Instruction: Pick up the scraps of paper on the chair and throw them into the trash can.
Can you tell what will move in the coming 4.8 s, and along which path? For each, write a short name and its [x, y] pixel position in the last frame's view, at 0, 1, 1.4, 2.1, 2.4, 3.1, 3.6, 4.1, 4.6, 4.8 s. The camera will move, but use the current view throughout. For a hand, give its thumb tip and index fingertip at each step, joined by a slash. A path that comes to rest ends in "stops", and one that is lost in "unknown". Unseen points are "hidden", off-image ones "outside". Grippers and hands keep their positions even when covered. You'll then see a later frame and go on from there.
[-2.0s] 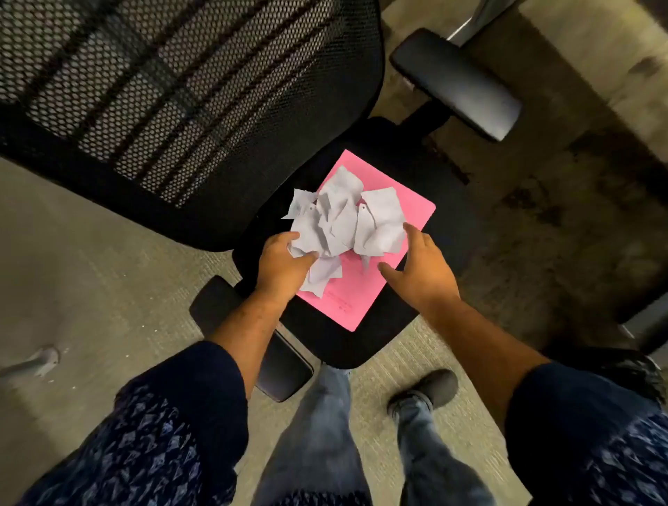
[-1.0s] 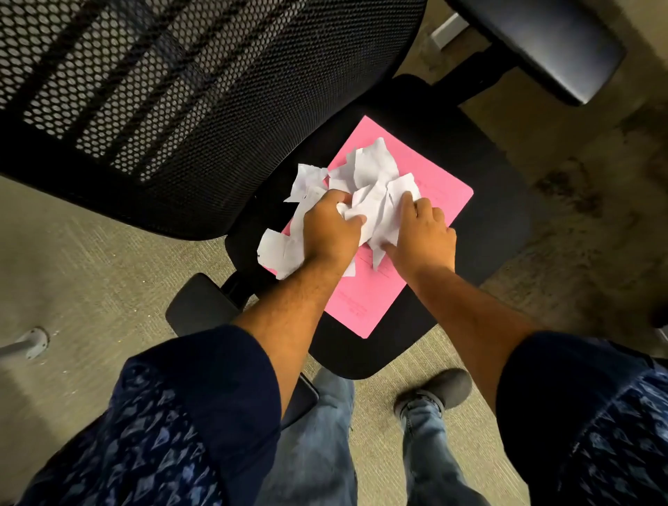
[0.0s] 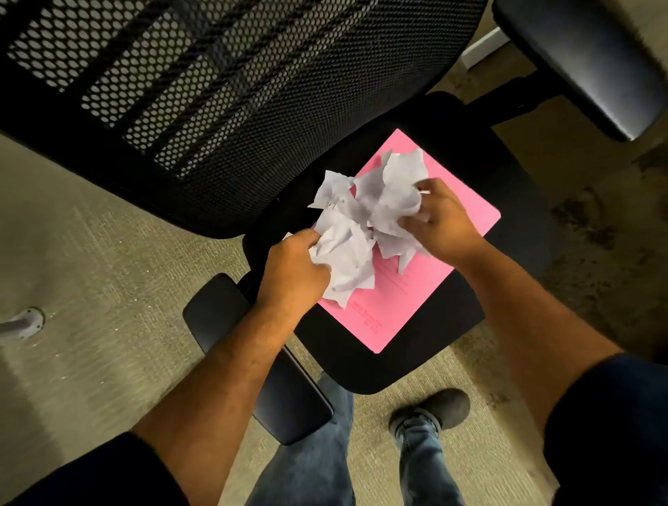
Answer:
bunch of white paper scraps: [342, 248] [345, 256] [346, 255] [348, 254] [349, 255] [363, 249] [391, 242] [546, 303] outside outside
bunch of white paper scraps: [402, 188] [395, 189] [393, 182] [375, 195] [380, 204] [483, 178] [545, 202] outside outside outside
left hand: [320, 267]/[323, 246] [322, 261]/[318, 243] [321, 264]/[320, 249] [323, 260]/[317, 242] [325, 261]/[319, 243] [352, 257]/[344, 251] [379, 258]/[376, 260] [585, 346]/[583, 324] outside outside
right hand: [404, 221]/[405, 214] [398, 212]/[391, 206] [387, 222]/[373, 171] [384, 202]/[368, 180] [394, 202]/[385, 188] [452, 194]/[467, 173] [543, 207]/[562, 198] outside outside outside

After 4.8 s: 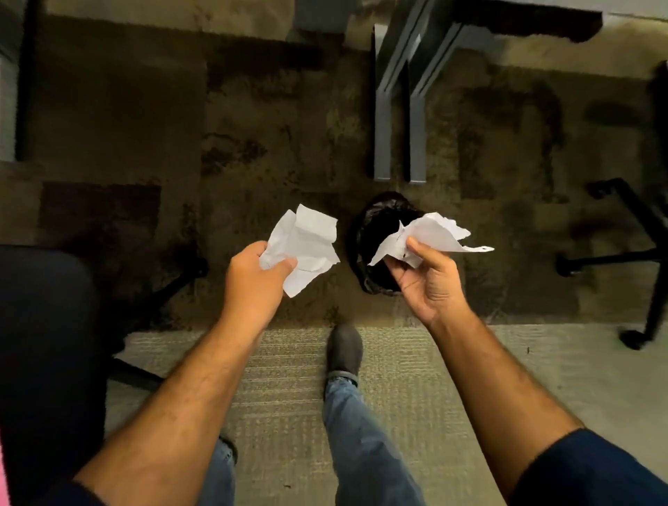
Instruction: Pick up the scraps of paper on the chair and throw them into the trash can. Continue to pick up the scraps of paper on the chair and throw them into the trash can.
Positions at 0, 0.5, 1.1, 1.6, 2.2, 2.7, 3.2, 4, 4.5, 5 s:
bunch of white paper scraps: [303, 248] [362, 259] [371, 260] [376, 261] [397, 249] [388, 255] [388, 255] hidden hidden hidden
bunch of white paper scraps: [426, 238] [428, 253] [420, 251] [394, 261] [394, 261] [394, 261] [394, 261] hidden hidden hidden
left hand: [290, 262]/[289, 257] [366, 265]/[366, 256] [377, 260]/[374, 252] [385, 260]/[376, 246] [413, 248]/[393, 232] [371, 259]/[352, 246] [237, 277]/[219, 260] outside outside outside
right hand: [403, 243]/[406, 226] [432, 252]/[434, 250] [422, 254]/[423, 250] [432, 261]/[430, 257] [449, 284]/[443, 282] [416, 260]/[412, 259] [274, 266]/[272, 262] outside outside outside

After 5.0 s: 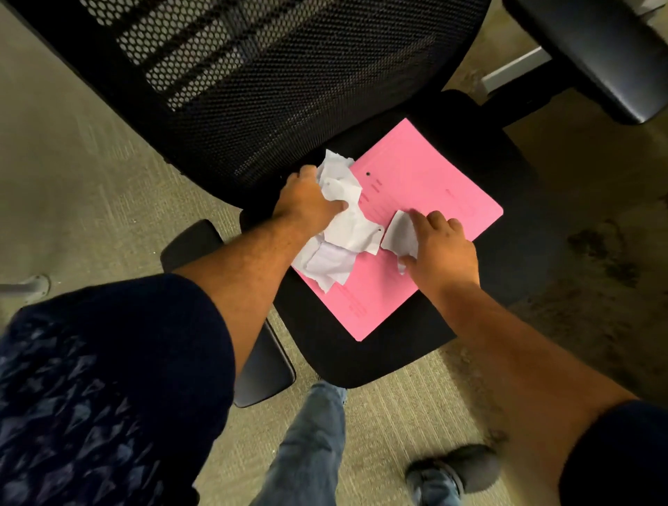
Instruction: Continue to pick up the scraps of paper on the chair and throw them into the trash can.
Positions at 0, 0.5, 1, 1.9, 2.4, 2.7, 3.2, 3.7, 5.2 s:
bunch of white paper scraps: [347, 207] [347, 207] [361, 188] [355, 157] [344, 146] [347, 159] [348, 172] [352, 163] [365, 189]
bunch of white paper scraps: [401, 236] [402, 239] [432, 231] [394, 213] [401, 220] [371, 234] [355, 243] [378, 230] [421, 233]
left hand: [343, 203]/[312, 170] [339, 196]/[317, 177] [351, 175]/[334, 180] [348, 151]/[333, 141] [333, 141]/[320, 128] [336, 156]/[320, 145] [339, 168]/[322, 155] [347, 157]/[332, 144] [391, 188]/[376, 170]
right hand: [403, 257]/[416, 212] [405, 245]/[402, 229] [422, 242]/[433, 242] [380, 238]/[376, 214] [393, 240]/[384, 231] [370, 250]/[357, 215] [351, 261]/[337, 229] [381, 238]/[379, 233] [440, 246]/[438, 247]

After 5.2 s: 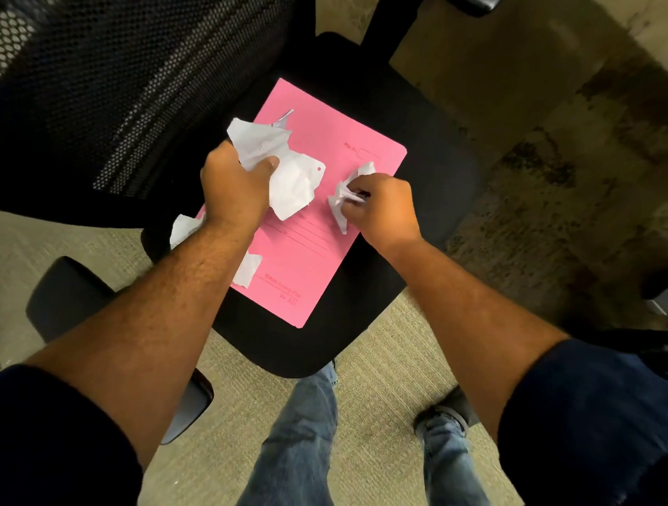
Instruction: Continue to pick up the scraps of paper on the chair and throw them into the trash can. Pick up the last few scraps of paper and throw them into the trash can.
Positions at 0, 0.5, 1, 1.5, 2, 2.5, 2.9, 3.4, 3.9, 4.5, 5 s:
bunch of white paper scraps: [278, 167] [319, 163] [452, 223] [530, 309] [544, 360] [565, 366] [586, 374] [586, 374] hidden hidden hidden
bunch of white paper scraps: [350, 196] [429, 216] [576, 315] [639, 397] [618, 375] [596, 379] [596, 379] [596, 379] hidden hidden hidden
white paper scrap: [186, 231] [186, 231] [186, 231] [186, 231] [186, 231] [186, 231] [186, 231] [186, 231] [186, 231] [204, 240] [219, 249]
small triangular paper scrap: hidden [339, 226] [341, 210] [341, 210] [341, 210] [341, 210] [341, 210] [341, 210] [341, 210] [341, 210] [336, 210]
left hand: [275, 158]/[256, 143] [354, 157]/[341, 134] [563, 250]/[554, 228] outside outside/[662, 379] outside outside outside [507, 253]/[507, 225] [231, 230]/[227, 193] [199, 241]/[182, 197]
right hand: [352, 205]/[350, 208] [455, 214]/[454, 218] outside/[665, 327] outside outside outside outside outside [568, 230]/[569, 219] [333, 234]/[331, 189] [338, 220]/[334, 211]

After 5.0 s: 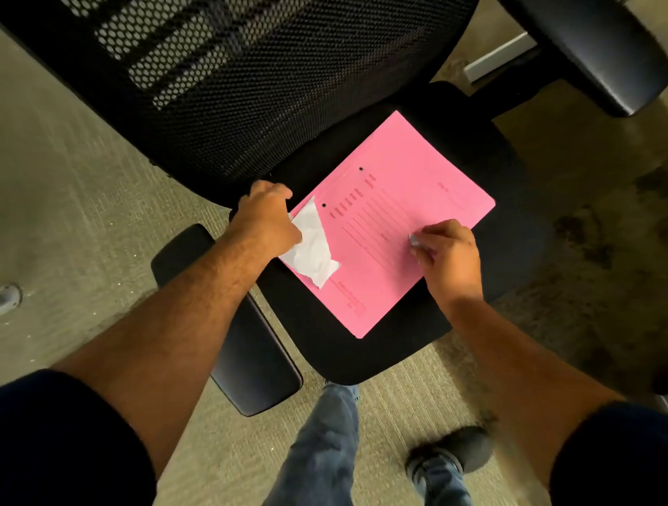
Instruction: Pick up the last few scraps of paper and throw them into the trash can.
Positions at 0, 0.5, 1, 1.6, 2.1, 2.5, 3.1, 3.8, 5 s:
white paper scrap: [292, 245] [287, 245] [287, 245] [300, 236] [326, 234] [358, 269] [359, 276] [415, 259] outside
white paper scrap: [313, 246] [313, 246] [313, 260] [329, 256] [381, 227] [420, 224] [412, 236] [450, 243] outside
small triangular paper scrap: [415, 240] [378, 248] hidden hidden hidden hidden hidden hidden hidden
left hand: [292, 236]/[285, 193] [284, 239]/[276, 192] [283, 230]/[276, 206] [282, 215]/[285, 209] [303, 217]/[312, 205] [345, 259]/[340, 245] [344, 276]/[325, 238] [402, 263]/[398, 240] outside
right hand: [417, 249]/[415, 240] [372, 245]/[372, 242] [307, 247]/[299, 212] [339, 246]/[335, 241] [401, 231]/[409, 225] [442, 231]/[452, 229] [436, 245]/[443, 245] [473, 257]/[477, 252] outside

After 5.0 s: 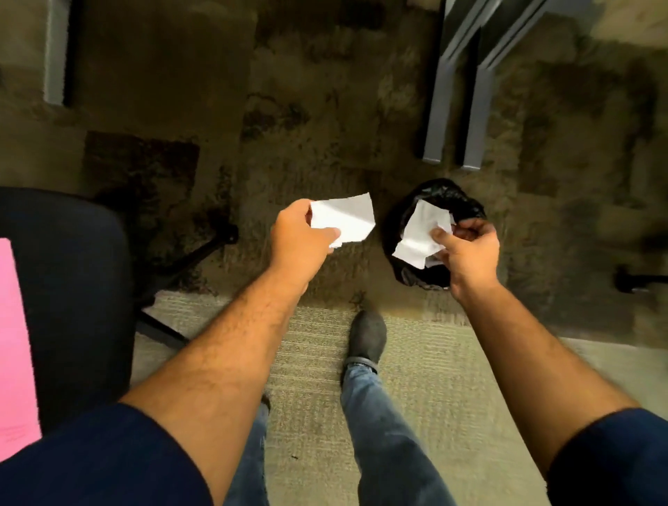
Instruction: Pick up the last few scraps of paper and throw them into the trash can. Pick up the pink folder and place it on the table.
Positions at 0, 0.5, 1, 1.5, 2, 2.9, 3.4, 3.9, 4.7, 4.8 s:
pink folder: [15, 355] [15, 355] [15, 355] [15, 355] [15, 355] [15, 355] outside outside outside outside
white paper scrap: [343, 219] [422, 233] [460, 234] [455, 230] hidden hidden hidden hidden hidden hidden
white paper scrap: [423, 234] [462, 241] [461, 229] [461, 229] hidden hidden hidden hidden hidden hidden
left hand: [334, 237]/[327, 217] [404, 242]/[398, 228] [449, 244]/[435, 221] [429, 270]/[415, 252] [344, 263]/[338, 243] outside outside outside outside outside
right hand: [435, 232]/[457, 228] [480, 238]/[481, 236] [504, 252]/[500, 246] [494, 241]/[490, 236] [394, 225]/[389, 220] outside/[1, 328] [5, 378]/[31, 342] [12, 371]/[16, 362] outside outside

